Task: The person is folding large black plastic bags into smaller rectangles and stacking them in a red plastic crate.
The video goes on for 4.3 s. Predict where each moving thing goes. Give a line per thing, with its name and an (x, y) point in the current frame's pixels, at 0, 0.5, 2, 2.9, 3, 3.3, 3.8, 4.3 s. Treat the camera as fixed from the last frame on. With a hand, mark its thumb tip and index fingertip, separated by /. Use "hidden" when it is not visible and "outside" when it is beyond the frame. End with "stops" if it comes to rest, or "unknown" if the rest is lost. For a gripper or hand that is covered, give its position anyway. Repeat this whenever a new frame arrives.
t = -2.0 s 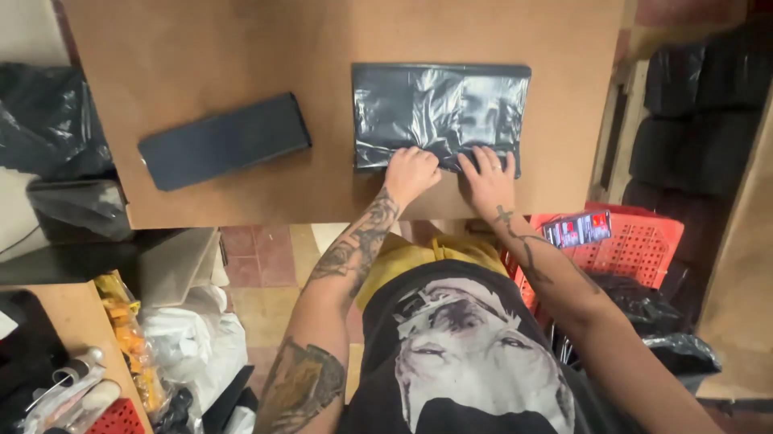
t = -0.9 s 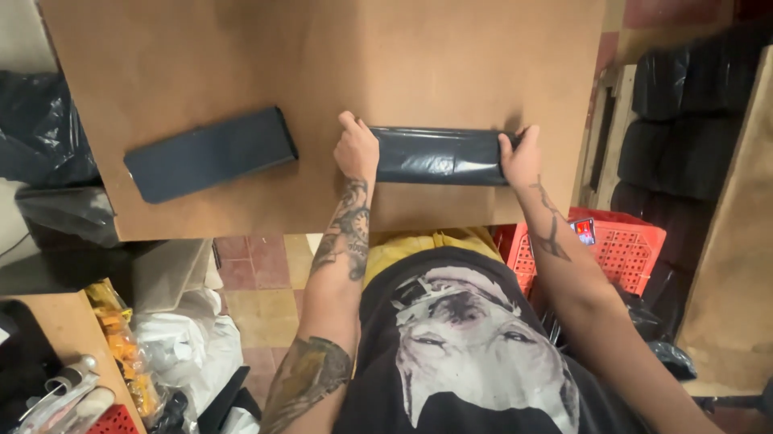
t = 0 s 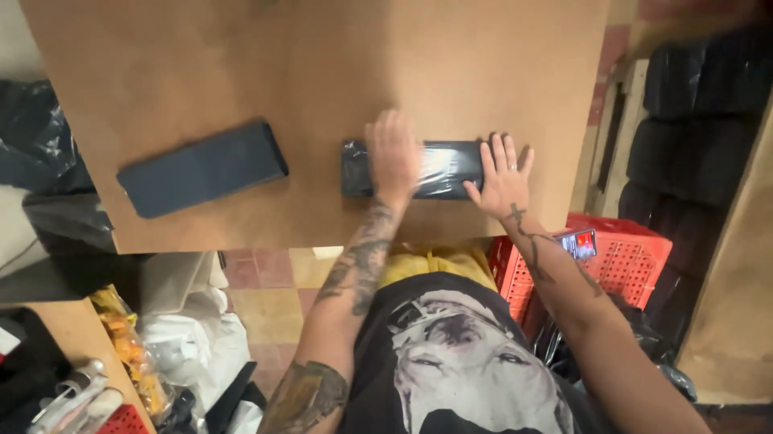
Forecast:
folded black plastic bag bundle: (432, 170) (425, 175) (193, 177) (207, 191) (227, 207) (244, 251) (446, 356) outside
folded black plastic bag bundle: (203, 169) (203, 169) (230, 185) (244, 200) (261, 218) (266, 259) (415, 339) hidden
left hand: (412, 136)/(407, 114) (368, 175)/(365, 134) (122, 185)/(111, 184) (113, 198)/(136, 209) (141, 211)/(158, 217) (191, 245)/(194, 238) (408, 327)/(410, 284) (615, 422)/(614, 368)
right hand: (462, 181)/(482, 142) (487, 181)/(490, 138) (239, 153)/(255, 142) (253, 154)/(285, 153) (270, 177)/(299, 178) (294, 234)/(303, 233) (474, 403)/(494, 385) outside

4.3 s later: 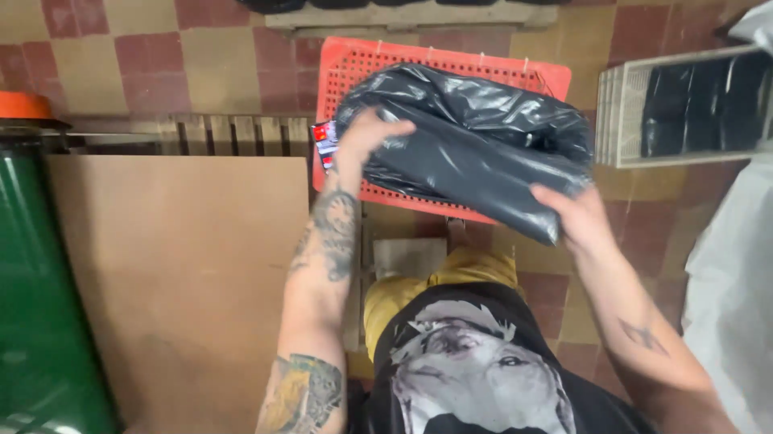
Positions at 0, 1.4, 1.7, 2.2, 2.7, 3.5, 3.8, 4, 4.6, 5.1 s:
folded black plastic bag bundle: (469, 172) (464, 116) (463, 116) (435, 121) (431, 121) (456, 134) (459, 149) (456, 148) (442, 151) (434, 154)
large open black plastic sack: (471, 130) (463, 131) (461, 127) (461, 129) (475, 122) (458, 132) (461, 142) (464, 145) (455, 137) (445, 133)
left hand: (420, 129)/(386, 113) (502, 150)/(524, 115) (509, 136)/(528, 118) (494, 143)/(504, 129) (350, 87)/(357, 90) (481, 156)/(496, 135) (506, 137)/(512, 135) (506, 136)/(510, 133) (424, 148)/(421, 122) (393, 170)/(394, 136)
right hand: (523, 184)/(541, 166) (596, 112)/(604, 105) (565, 110)/(573, 109) (570, 143)/(586, 120) (382, 123)/(368, 88) (498, 209)/(499, 184) (530, 217)/(529, 218) (555, 234)/(551, 241) (481, 162)/(493, 149) (476, 154)/(484, 123)

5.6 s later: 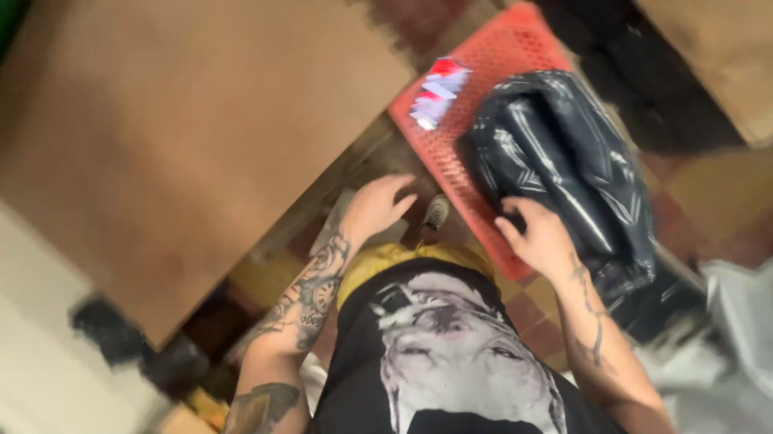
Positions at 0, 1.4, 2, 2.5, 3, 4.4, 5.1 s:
left hand: (412, 196)/(412, 176) (182, 278)/(145, 262) (194, 281)/(152, 257) (188, 283)/(146, 257) (189, 284)/(147, 258) (188, 286)/(145, 259) (194, 284)/(151, 257)
right hand: (498, 222)/(503, 205) (273, 216)/(281, 171) (298, 203)/(303, 164) (289, 217)/(286, 165) (290, 216)/(284, 166) stops

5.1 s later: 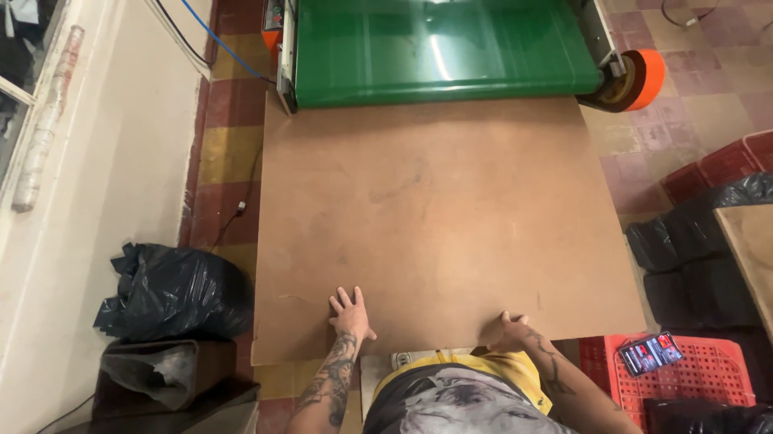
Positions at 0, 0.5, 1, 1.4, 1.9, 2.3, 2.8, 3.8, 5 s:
stack of glossy black plastic bags: hidden hidden hidden hidden hidden hidden hidden (390, 221) (418, 296)
left hand: (374, 341)/(356, 289) (374, 341)/(356, 289) (374, 341)/(356, 290) (374, 341)/(356, 290) (384, 295)/(367, 284) (403, 196)/(403, 197) (387, 142)/(388, 145) (395, 258)/(391, 259) (341, 349)/(351, 344)
right hand: (486, 353)/(504, 310) (487, 353)/(505, 311) (486, 355)/(506, 312) (485, 354)/(505, 311) (491, 347)/(507, 313) (509, 246)/(512, 247) (504, 121)/(498, 130) (451, 283)/(483, 255) (536, 312)/(528, 307)

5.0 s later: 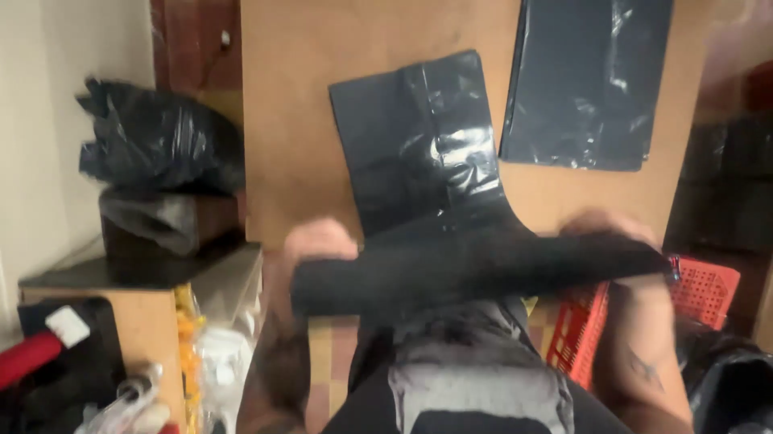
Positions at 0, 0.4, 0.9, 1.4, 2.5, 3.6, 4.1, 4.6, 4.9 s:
stack of glossy black plastic bags: (441, 205) (423, 151) (421, 151) (423, 142) (422, 146) (417, 136) (422, 151) stops
left hand: (344, 259)/(356, 253) (350, 132)/(341, 135) (364, 122)/(350, 124) (385, 134)/(365, 121) (366, 127)/(341, 103) (418, 132)/(417, 115) (427, 194)/(429, 175) (426, 257)/(419, 255) (360, 164)/(340, 159)
right hand: (578, 241)/(568, 233) (470, 97)/(480, 98) (471, 102)/(477, 94) (467, 107)/(471, 98) (468, 108)/(473, 97) (421, 135)/(421, 112) (443, 188)/(440, 164) (447, 247)/(456, 246) (494, 157)/(507, 153)

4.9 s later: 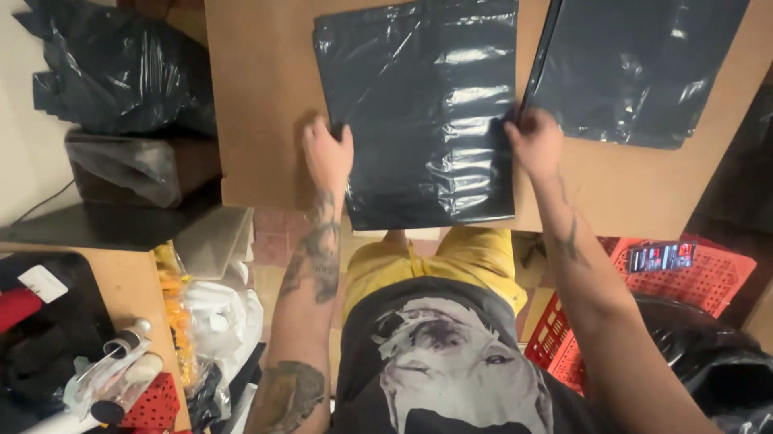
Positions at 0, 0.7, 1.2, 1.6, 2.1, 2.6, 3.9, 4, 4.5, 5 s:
stack of glossy black plastic bags: (425, 118) (429, 79) (422, 114) (426, 120) (423, 112) (424, 120) (444, 157) (444, 153) (452, 160) (372, 119)
left hand: (346, 127)/(323, 119) (355, 50)/(347, 40) (346, 119)/(348, 125) (370, 122)/(385, 105) (365, 113)/(349, 81) (418, 166)/(418, 160) (352, 130)/(348, 126) (353, 129)/(350, 125) (389, 158)/(389, 140) (499, 119)/(505, 89)
right hand: (507, 125)/(523, 122) (496, 35)/(506, 22) (517, 135)/(493, 128) (497, 144)/(478, 115) (480, 112)/(501, 78) (472, 167)/(464, 147) (406, 170)/(403, 148) (427, 173)/(437, 140) (484, 171)/(505, 139) (531, 203)/(549, 181)

